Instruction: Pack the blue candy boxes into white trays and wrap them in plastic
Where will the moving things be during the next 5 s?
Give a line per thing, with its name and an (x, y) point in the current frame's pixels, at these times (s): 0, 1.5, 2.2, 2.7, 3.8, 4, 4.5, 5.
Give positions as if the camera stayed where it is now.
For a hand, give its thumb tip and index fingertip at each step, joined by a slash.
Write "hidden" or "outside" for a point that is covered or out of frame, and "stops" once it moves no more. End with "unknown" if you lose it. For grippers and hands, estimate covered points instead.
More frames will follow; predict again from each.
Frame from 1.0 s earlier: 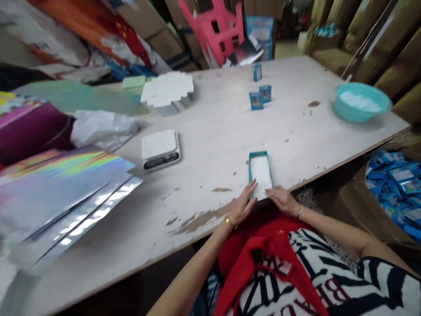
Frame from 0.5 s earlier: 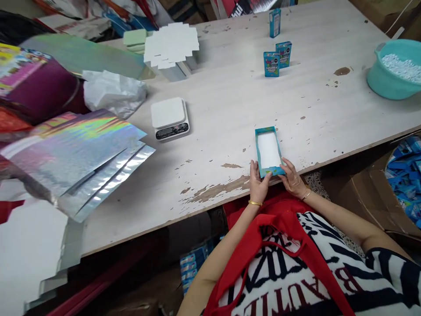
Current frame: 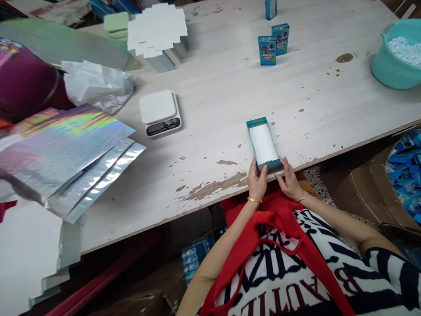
white cardboard tray with blue sides: (264, 145) (262, 142) (276, 126) (282, 120) (302, 94) (302, 94) (281, 123) (273, 131)
bunch of blue candy boxes: (273, 46) (273, 46) (273, 46) (275, 45) (267, 80) (268, 97) (260, 96) (270, 103)
left hand: (266, 166)/(256, 155) (269, 169)/(271, 170) (260, 111)/(260, 95) (270, 52)/(269, 46) (272, 110)/(267, 82) (275, 122)/(267, 93) (267, 107)/(248, 85) (272, 113)/(265, 96)
right hand: (277, 176)/(285, 158) (272, 169)/(269, 163) (290, 132)/(287, 121) (295, 122)/(295, 111) (253, 96)/(277, 53) (260, 117)/(284, 77) (285, 128)/(297, 115) (288, 138)/(286, 131)

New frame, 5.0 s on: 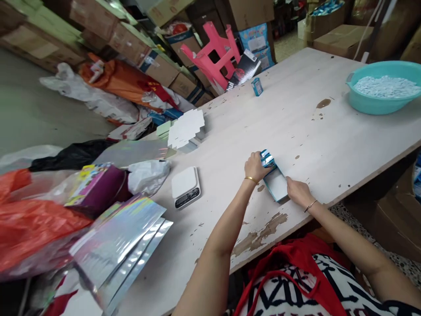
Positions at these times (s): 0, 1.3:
white cardboard tray with blue sides: (276, 182) outside
bunch of blue candy boxes: (267, 160) outside
left hand: (272, 167)/(263, 154) outside
right hand: (291, 185)/(289, 178) (214, 290)/(212, 269)

